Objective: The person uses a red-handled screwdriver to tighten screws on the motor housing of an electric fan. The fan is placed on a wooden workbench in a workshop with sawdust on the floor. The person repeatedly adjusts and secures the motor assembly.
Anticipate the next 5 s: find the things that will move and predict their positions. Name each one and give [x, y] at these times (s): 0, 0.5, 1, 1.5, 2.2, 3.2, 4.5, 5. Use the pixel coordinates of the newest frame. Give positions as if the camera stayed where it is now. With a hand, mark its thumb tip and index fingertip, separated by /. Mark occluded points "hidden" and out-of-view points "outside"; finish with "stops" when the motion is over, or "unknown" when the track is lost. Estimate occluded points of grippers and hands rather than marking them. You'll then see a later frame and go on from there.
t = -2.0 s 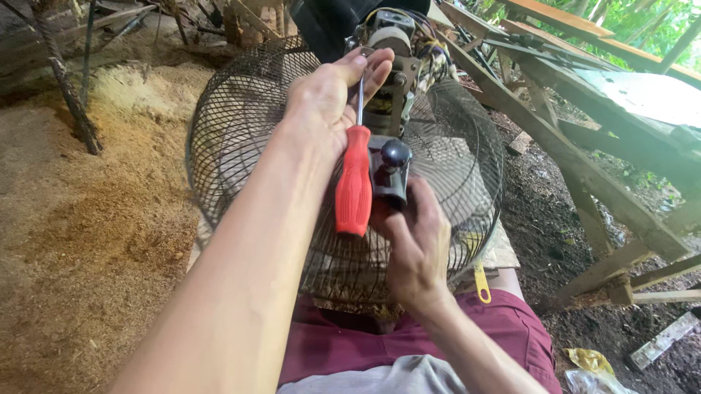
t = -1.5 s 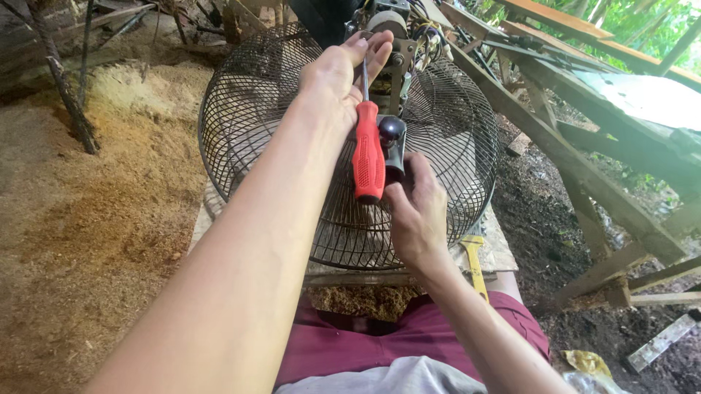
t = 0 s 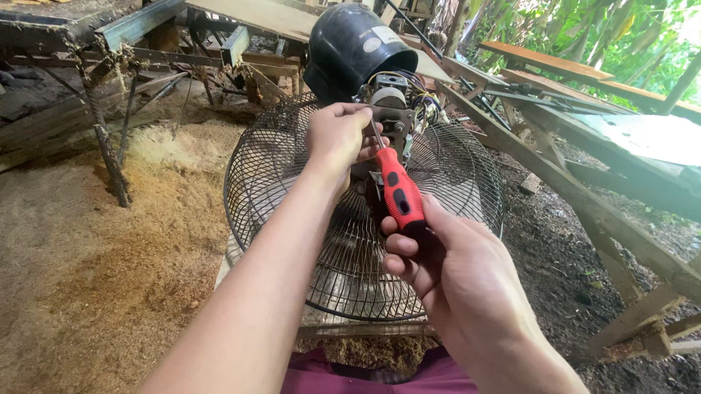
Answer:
red-handled screwdriver: [391, 167] [391, 171] [395, 172] [391, 175] [389, 166] [364, 171] [383, 180] [379, 176]
right hand: [436, 195]/[399, 209] [401, 193]/[375, 208] [431, 198]/[406, 208] [434, 184]/[386, 198] [406, 189]/[383, 201] [376, 199]/[351, 209] [413, 210]/[379, 212] [395, 195]/[371, 208]

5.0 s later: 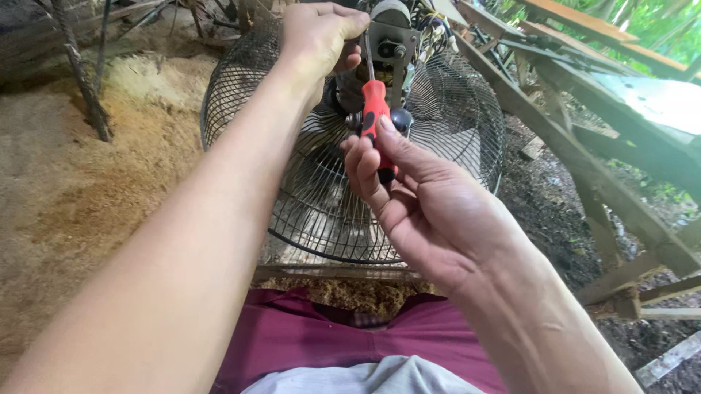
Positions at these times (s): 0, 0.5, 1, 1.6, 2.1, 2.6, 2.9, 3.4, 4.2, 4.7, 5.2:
red-handled screwdriver: [375, 100] [379, 69] [368, 77] [376, 81] [377, 80] [392, 80] [392, 79] [388, 72] [388, 67] [392, 72] [397, 72]
electric fan with wire cage: [356, 109] [347, 96] [341, 101] [343, 106] stops
left hand: [363, 17]/[363, 24] [351, 18]/[360, 7] [347, 16]/[353, 8] [349, 18]/[353, 15] [350, 17]/[357, 12] [351, 16]/[356, 13] [350, 17]/[360, 13] [353, 14]/[360, 14] [353, 13]/[359, 10] [350, 16]/[358, 13] [350, 19]/[356, 18]
right hand: [392, 123]/[364, 139] [390, 77]/[359, 100] [399, 102]/[375, 124] [402, 94]/[372, 108] [412, 96]/[378, 108] [429, 93]/[385, 96] [425, 82]/[386, 94] [425, 77]/[385, 84] [427, 70]/[391, 83] [432, 67]/[391, 89] [400, 109]/[421, 93]

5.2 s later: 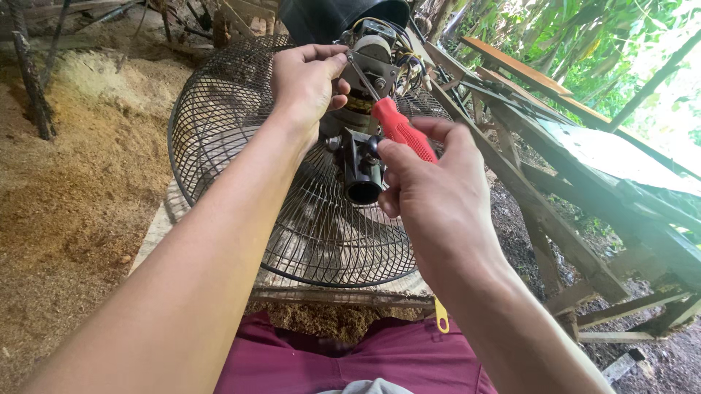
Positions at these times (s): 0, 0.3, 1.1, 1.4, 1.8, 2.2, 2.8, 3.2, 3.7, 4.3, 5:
red-handled screwdriver: [389, 113] [387, 118] [397, 115] [397, 114] [391, 118] [389, 117] [392, 119] [394, 115] [394, 117] [395, 116] [400, 130]
left hand: [343, 55]/[348, 54] [341, 54]/[347, 54] [342, 51]/[347, 57] [344, 43]/[345, 50] [344, 48]/[349, 51] [342, 44]/[346, 54] [342, 46]/[348, 56] [341, 40]/[346, 58] [347, 41]/[349, 53] [337, 39]/[342, 54] [338, 52]/[346, 63]
right hand: [389, 147]/[408, 133] [413, 118]/[391, 167] [409, 134]/[424, 135] [396, 144]/[411, 141] [398, 128]/[402, 138] [390, 145]/[404, 143] [391, 147]/[408, 136] [395, 128]/[409, 114] [391, 142]/[414, 121] [397, 141]/[413, 130] [404, 147]/[415, 141]

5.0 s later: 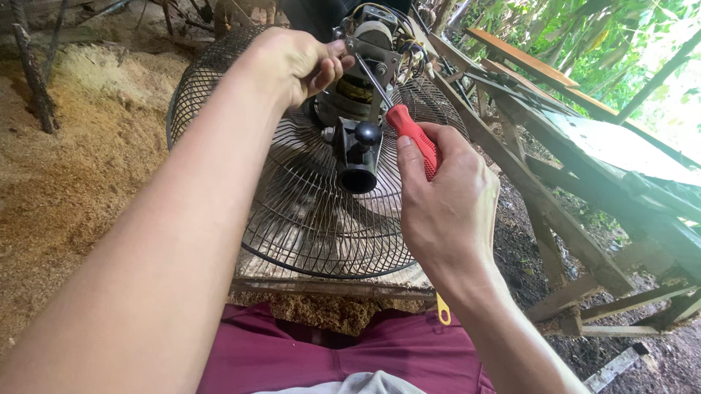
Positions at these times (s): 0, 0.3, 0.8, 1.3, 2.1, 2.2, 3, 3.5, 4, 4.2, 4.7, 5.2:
red-handled screwdriver: [400, 117] [402, 122] [402, 119] [420, 132] [420, 148] stops
small silver screw: hidden hidden hidden [350, 95] [309, 138] [309, 144] [303, 141] [278, 123] [276, 117] [281, 119] [287, 117] [298, 125]
left hand: [338, 40]/[346, 50] [343, 39]/[349, 42] [352, 44]/[353, 51] [348, 106]/[350, 110] [306, 146]/[314, 149] [305, 153]/[311, 156] [298, 150]/[311, 156] [274, 131]/[286, 139] [272, 123]/[284, 127] [278, 124]/[289, 130] [281, 125]/[293, 133] [294, 131]/[303, 139]
right hand: [404, 135]/[416, 129] [407, 141]/[419, 137] [417, 136]/[406, 146] [393, 124]/[394, 162] [381, 143]/[377, 144] [380, 142]/[376, 144] [383, 142]/[378, 147] [377, 143]/[375, 150] [379, 141]/[374, 149] [378, 139]/[371, 147] [382, 137]/[380, 143] [382, 140]/[379, 144]

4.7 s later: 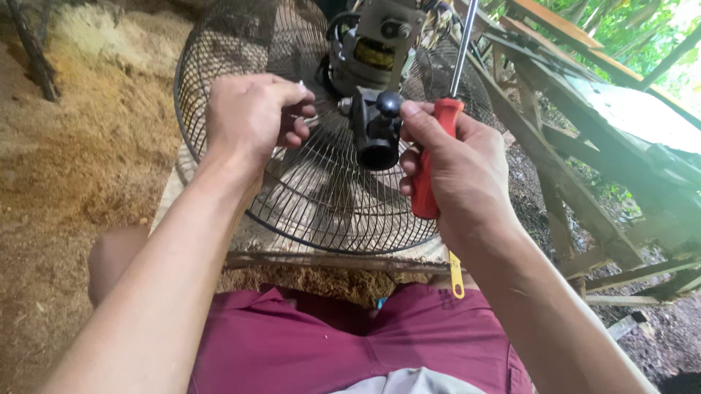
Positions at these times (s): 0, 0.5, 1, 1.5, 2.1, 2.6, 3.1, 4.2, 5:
red-handled screwdriver: [447, 112] [447, 117] [455, 116] [447, 113] [426, 116] [431, 121] [437, 129] [431, 119] [453, 110]
electric fan with wire cage: [342, 90] [342, 96] [342, 102] [347, 97] [353, 101] stops
small silver screw: [301, 85] [313, 95] [310, 97] [316, 101] [326, 106] [333, 111] [330, 100] hidden hidden
left hand: [295, 95]/[308, 103] [308, 101]/[319, 110] [304, 101]/[316, 105] [309, 106]/[320, 111] [328, 113]/[339, 121] [328, 115]/[338, 124] [323, 103]/[335, 108] [262, 102]/[271, 108] [338, 94]/[348, 99]
right hand: [409, 108]/[404, 115] [409, 111]/[403, 116] [420, 110]/[413, 115] [416, 106]/[404, 114] [430, 108]/[406, 111] [432, 113]/[407, 114] [443, 117]/[417, 121] [430, 127]/[416, 113] [458, 124]/[429, 128]

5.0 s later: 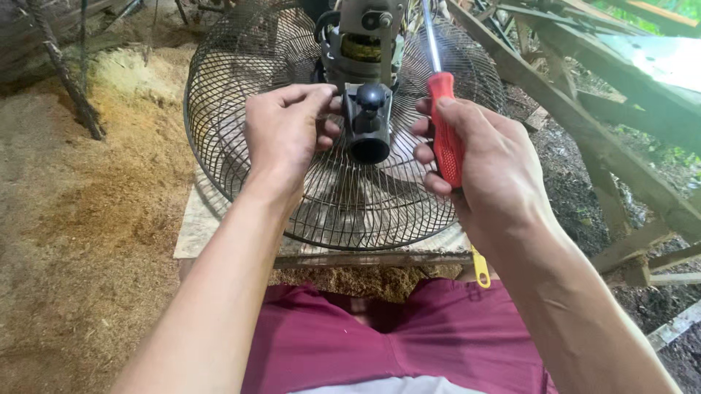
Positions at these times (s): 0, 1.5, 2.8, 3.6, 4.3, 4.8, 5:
red-handled screwdriver: [441, 88] [427, 89] [429, 95] [430, 95] [424, 90] stops
left hand: [327, 91]/[338, 94] [207, 120]/[213, 110] [205, 214]/[205, 211] [186, 208]/[196, 199] [371, 19]/outside outside [376, 17]/outside
right hand: [447, 102]/[420, 111] [437, 100]/[410, 107] [439, 103]/[415, 109] [441, 105]/[414, 110] [436, 98]/[406, 105] stops

